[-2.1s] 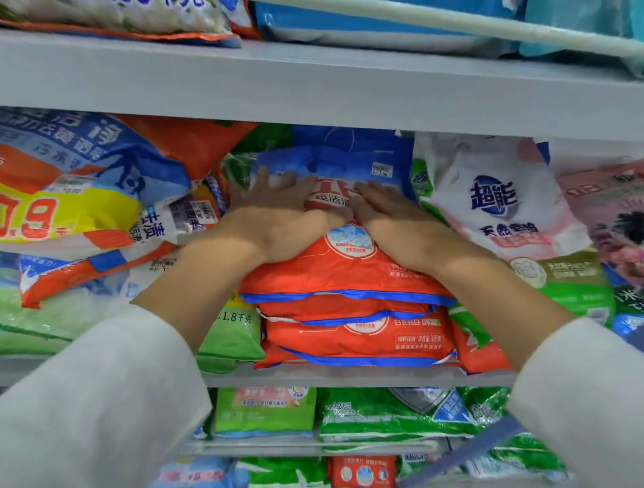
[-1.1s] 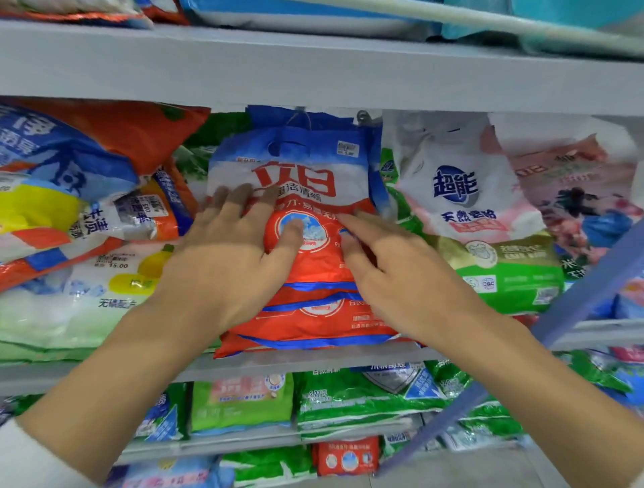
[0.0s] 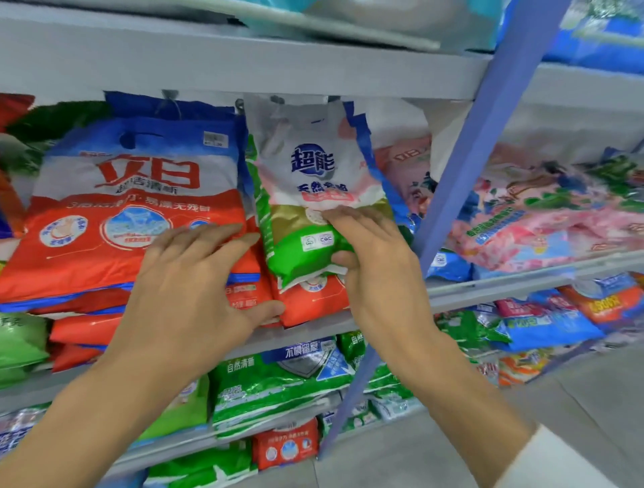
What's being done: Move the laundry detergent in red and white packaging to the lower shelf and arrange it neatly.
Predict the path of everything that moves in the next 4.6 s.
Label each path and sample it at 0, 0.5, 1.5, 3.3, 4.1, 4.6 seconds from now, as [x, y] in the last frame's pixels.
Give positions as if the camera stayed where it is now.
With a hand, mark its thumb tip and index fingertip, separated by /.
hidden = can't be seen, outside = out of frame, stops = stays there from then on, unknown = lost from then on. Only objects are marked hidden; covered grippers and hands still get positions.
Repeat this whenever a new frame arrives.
pink floral soap powder bag: [498, 209] [498, 209] [498, 209] [558, 222] outside [624, 172]
left hand: [286, 308]/[250, 249] [306, 291]/[281, 249] [513, 317]/[481, 285] [552, 205]/[500, 198] outside/[570, 176] [625, 150]/[573, 150]
right hand: [360, 275]/[327, 217] [350, 265]/[350, 223] [593, 322]/[591, 293] [575, 221]/[551, 218] outside/[635, 191] [614, 157]/[597, 161]

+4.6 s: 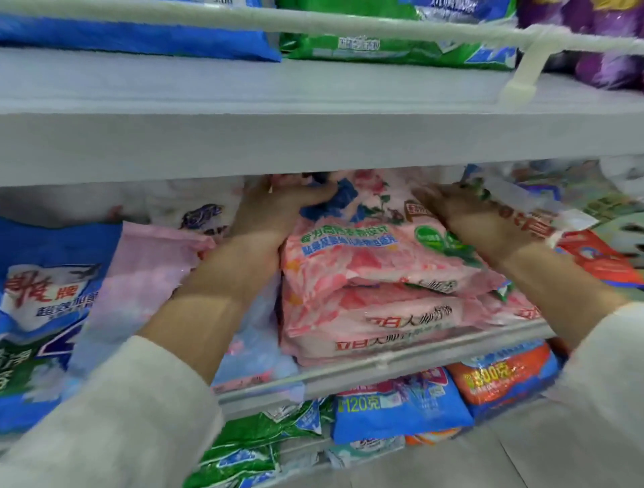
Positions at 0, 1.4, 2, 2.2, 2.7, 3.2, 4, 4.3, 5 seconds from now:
pink floral soap powder bag: [377, 223] [367, 216] [536, 251] stops
pink and blue OMO detergent bag: [161, 292] [161, 292] [161, 292] [161, 292] [164, 315] [14, 381] hidden hidden hidden
left hand: [348, 191]/[323, 183] [400, 248]/[309, 171] [210, 300]/[195, 263] [144, 326]/[109, 310] [104, 297]/[96, 322] outside unknown

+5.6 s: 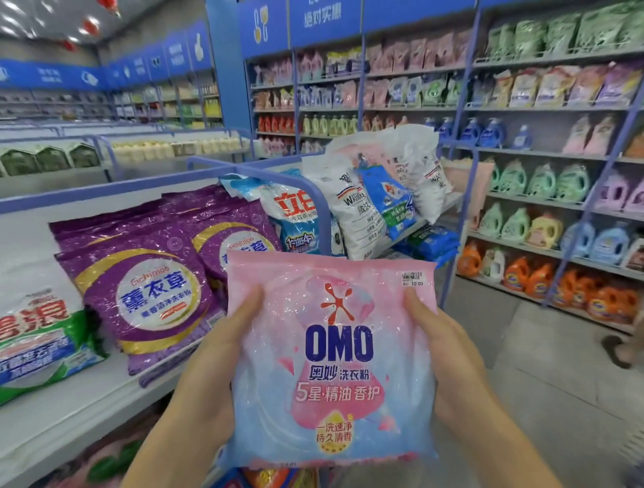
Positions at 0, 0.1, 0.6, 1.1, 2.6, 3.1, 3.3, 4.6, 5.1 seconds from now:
pink and blue OMO detergent bag: [334, 359] [349, 335] [363, 312] [378, 294] [344, 370] [192, 408] [61, 387] [20, 337] [53, 317]
left hand: [268, 280]/[287, 290] [291, 265]/[303, 275] [321, 243]/[321, 250] [341, 232]/[343, 235] [328, 321]/[332, 327] [138, 376]/[154, 374] outside outside outside
right hand: [404, 292]/[384, 298] [410, 273]/[391, 280] [405, 247]/[394, 259] [428, 226]/[418, 235] [378, 292]/[366, 305] [245, 301]/[229, 316] [136, 280]/[124, 297] [44, 370]/[64, 313] outside

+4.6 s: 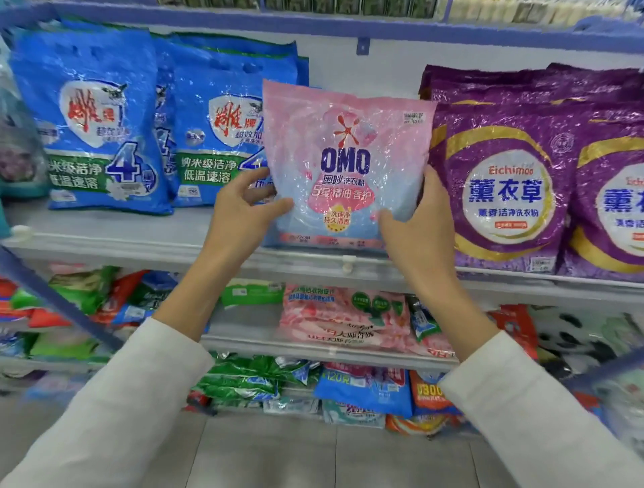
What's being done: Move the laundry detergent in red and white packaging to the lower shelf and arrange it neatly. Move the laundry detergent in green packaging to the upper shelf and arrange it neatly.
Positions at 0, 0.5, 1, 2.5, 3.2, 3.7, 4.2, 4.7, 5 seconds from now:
pink and blue OMO detergent bag: [344, 169] [366, 164] [366, 164] hidden hidden hidden hidden hidden hidden
white and green soap powder bag: [252, 293] [252, 293] [252, 293] [246, 263] [216, 288] [166, 283] stops
white and green soap powder bag: hidden hidden hidden hidden hidden [230, 270] [230, 270] [243, 262] [247, 260]
left hand: [288, 203]/[271, 174] [210, 354]/[200, 324] [199, 337]/[191, 316] [231, 298]/[214, 264] [194, 287]/[199, 290] [157, 274]/[142, 265] [161, 299]/[166, 279] [204, 298]/[175, 272] [201, 297]/[175, 270]
right hand: [380, 217]/[412, 173] [289, 357]/[306, 317] [229, 333]/[247, 306] [250, 267]/[275, 257] [216, 288]/[236, 277] [187, 279]/[188, 280] [184, 281]/[187, 289] [252, 294]/[254, 265] [255, 287]/[257, 261]

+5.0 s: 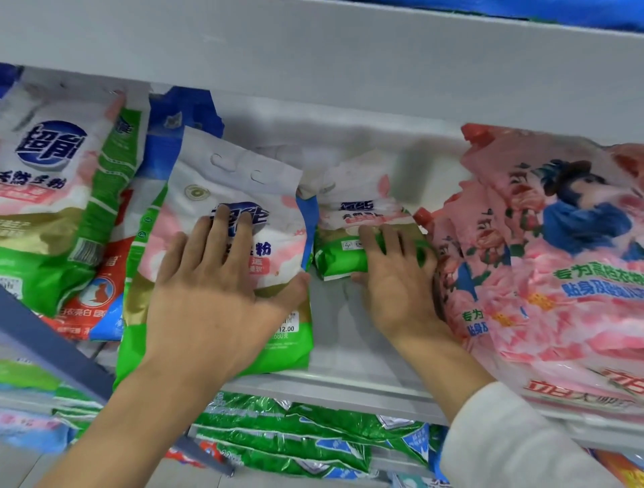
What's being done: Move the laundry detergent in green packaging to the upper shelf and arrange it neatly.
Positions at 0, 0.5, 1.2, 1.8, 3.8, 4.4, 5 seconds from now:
white and green soap powder bag: [226, 257] [223, 259] [214, 263] [217, 264] [372, 232] [375, 269] [378, 260]
white and green soap powder bag: [364, 223] [372, 262] [371, 287] [372, 290] [374, 348] stops
left hand: [296, 282]/[239, 226] [296, 282]/[237, 226] [362, 319]/[335, 305] [361, 319]/[327, 301] [321, 216]/[330, 228] [333, 273]/[333, 264] [304, 344]/[289, 308]
right hand: [361, 277]/[367, 233] [385, 345]/[379, 302] [353, 248]/[344, 218] [372, 264]/[377, 254] [425, 212]/[422, 245] [409, 295]/[427, 271] [388, 349]/[411, 291]

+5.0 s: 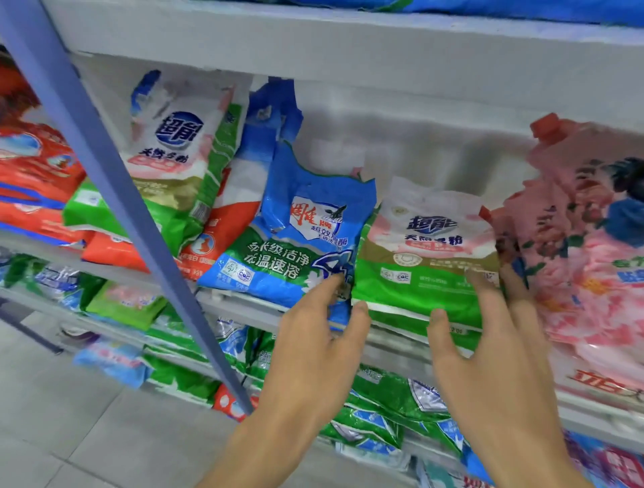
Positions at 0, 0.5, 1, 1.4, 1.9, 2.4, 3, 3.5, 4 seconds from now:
white and green soap powder bag with plastic hook: [166, 161] [166, 161] [166, 161] [152, 167] outside outside [326, 427] [438, 227] [445, 225]
left hand: [360, 299]/[349, 271] [131, 328]/[132, 304] [69, 162]/[80, 176] [133, 166]/[123, 170] outside outside outside/[291, 398] [433, 195]/[395, 177] [411, 207]/[408, 200]
right hand: [433, 316]/[460, 269] [248, 349]/[250, 303] outside/[20, 236] [31, 274]/[86, 229] outside/[83, 255] outside/[23, 328] [403, 462]/[400, 407] [481, 210]/[484, 216] [480, 235]/[482, 238]

